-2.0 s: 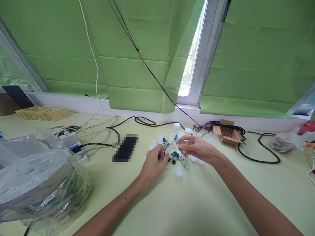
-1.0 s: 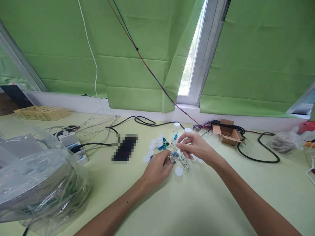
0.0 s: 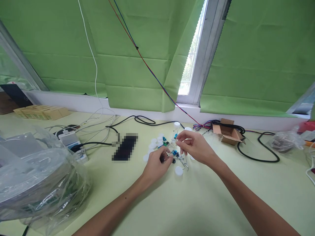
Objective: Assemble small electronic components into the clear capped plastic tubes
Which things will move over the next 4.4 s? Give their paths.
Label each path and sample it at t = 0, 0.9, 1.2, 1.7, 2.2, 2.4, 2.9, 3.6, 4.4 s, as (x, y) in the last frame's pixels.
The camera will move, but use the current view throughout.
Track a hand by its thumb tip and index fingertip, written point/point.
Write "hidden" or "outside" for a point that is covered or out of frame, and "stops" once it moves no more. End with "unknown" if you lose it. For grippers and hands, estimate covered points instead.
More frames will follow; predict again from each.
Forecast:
white tube cap: (179, 170) (178, 170) hidden hidden hidden hidden (181, 145) stops
left hand: (172, 156)/(170, 158) (168, 146)/(167, 141) (168, 144)/(163, 141) (175, 153)/(172, 146) (175, 154)/(174, 146) (176, 156)/(175, 148) (176, 157)/(177, 149) (176, 158)/(177, 151) (177, 159)/(177, 152)
right hand: (177, 142)/(178, 142) (178, 175)/(175, 170) (176, 157)/(175, 158) (178, 136)/(179, 141) (179, 135)/(180, 145) (177, 138)/(178, 148) (174, 142)/(177, 149) (176, 143)/(180, 151) (177, 144)/(179, 151)

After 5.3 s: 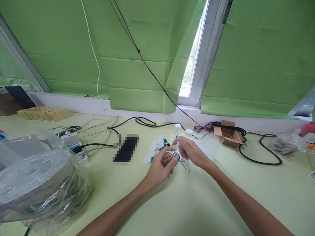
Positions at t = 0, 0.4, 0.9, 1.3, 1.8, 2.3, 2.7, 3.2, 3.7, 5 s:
clear plastic tube: (170, 157) (170, 159) (170, 159) (171, 159) (169, 156) (169, 155) (172, 145) (169, 132) (170, 133) hidden
white tube cap: (182, 146) (182, 145) (182, 145) (182, 144) (176, 142) (178, 140) (177, 133) (169, 120) (170, 123) (173, 124)
left hand: (178, 157)/(177, 151) (178, 158)/(177, 154) (179, 159)/(177, 154) (178, 159)/(177, 155) (175, 156)/(173, 151) (173, 156)/(169, 146) (189, 188)/(183, 193) (186, 184)/(179, 193) (185, 184)/(178, 193) (185, 185)/(176, 191)
right hand: (178, 138)/(175, 147) (174, 143)/(177, 149) (175, 143)/(178, 149) (175, 143)/(178, 150) (171, 146)/(174, 145) (173, 146)/(174, 142) (172, 139)/(173, 131) (167, 125)/(168, 120) (169, 127)/(170, 123) (166, 135)/(166, 134)

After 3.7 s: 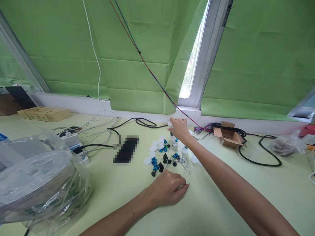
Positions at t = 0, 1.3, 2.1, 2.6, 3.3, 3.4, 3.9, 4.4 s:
right hand: (170, 128)/(170, 124) (167, 136)/(166, 135) (181, 155)/(178, 154) (182, 156)/(179, 158) (179, 156)/(176, 155) stops

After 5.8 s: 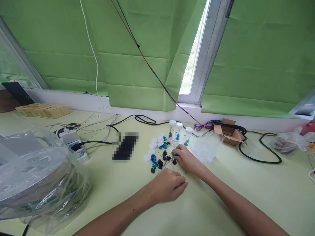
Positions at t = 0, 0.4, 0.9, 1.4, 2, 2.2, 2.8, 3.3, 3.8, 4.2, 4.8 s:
blue needle-tip component: (176, 155) (176, 152) (175, 150) (174, 154) (174, 160) (175, 160) (175, 163) (174, 168) stops
left hand: (184, 184)/(175, 189) (183, 184)/(175, 189) (183, 184)/(175, 190) (173, 162)/(172, 167) (174, 162)/(175, 162) (174, 163)/(176, 164) (174, 166)/(175, 167) (175, 169)/(174, 172) (176, 169)/(176, 169) stops
right hand: (176, 157)/(171, 156) (177, 152)/(175, 152) (176, 149)/(175, 149) (176, 151)/(175, 153) (175, 158)/(178, 164) (176, 159)/(180, 166) (183, 150)/(182, 156) (201, 143)/(195, 137) (194, 142)/(191, 138) (193, 142)/(189, 138) (192, 139)/(189, 131)

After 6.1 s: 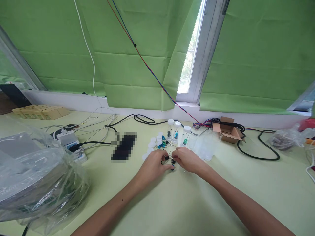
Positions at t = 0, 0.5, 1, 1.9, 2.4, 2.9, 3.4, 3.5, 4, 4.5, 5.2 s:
left hand: (173, 167)/(169, 161) (165, 166)/(164, 162) (166, 163)/(163, 160) (166, 152)/(164, 143) (168, 148)/(169, 140) (167, 146)/(168, 141) (166, 145)/(170, 141) (165, 144)/(170, 140) (166, 146)/(172, 139) (167, 148)/(173, 143) (166, 150)/(168, 146)
right hand: (177, 157)/(176, 163) (178, 157)/(177, 163) (178, 157)/(177, 163) (177, 158)/(179, 163) (177, 158)/(178, 164) (177, 158)/(178, 164) (178, 157)/(178, 162) (177, 154)/(175, 157) (173, 144)/(172, 147) (178, 148)/(176, 153) (181, 158)/(181, 161)

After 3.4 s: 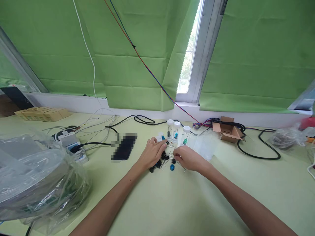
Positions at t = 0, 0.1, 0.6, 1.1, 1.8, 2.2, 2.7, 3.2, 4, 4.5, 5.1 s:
thin metal pin: hidden hidden hidden hidden hidden hidden (177, 155) (175, 149) (173, 146) (177, 142) (171, 155)
left hand: (166, 145)/(170, 141) (165, 144)/(170, 140) (166, 147)/(171, 139) (167, 148)/(173, 143) (166, 150)/(168, 146) (168, 151)/(171, 150) (172, 157)/(177, 157) (168, 152)/(172, 154) (176, 164)/(174, 164) (174, 168)/(172, 172) (171, 165)/(176, 165)
right hand: (178, 157)/(178, 162) (177, 154)/(175, 157) (173, 144)/(172, 147) (177, 148)/(176, 153) (181, 158)/(181, 161) (184, 158)/(184, 162) (179, 156)/(181, 158) (178, 149)/(180, 153) (173, 145)/(176, 151) (178, 140)/(183, 148) (175, 155)/(174, 160)

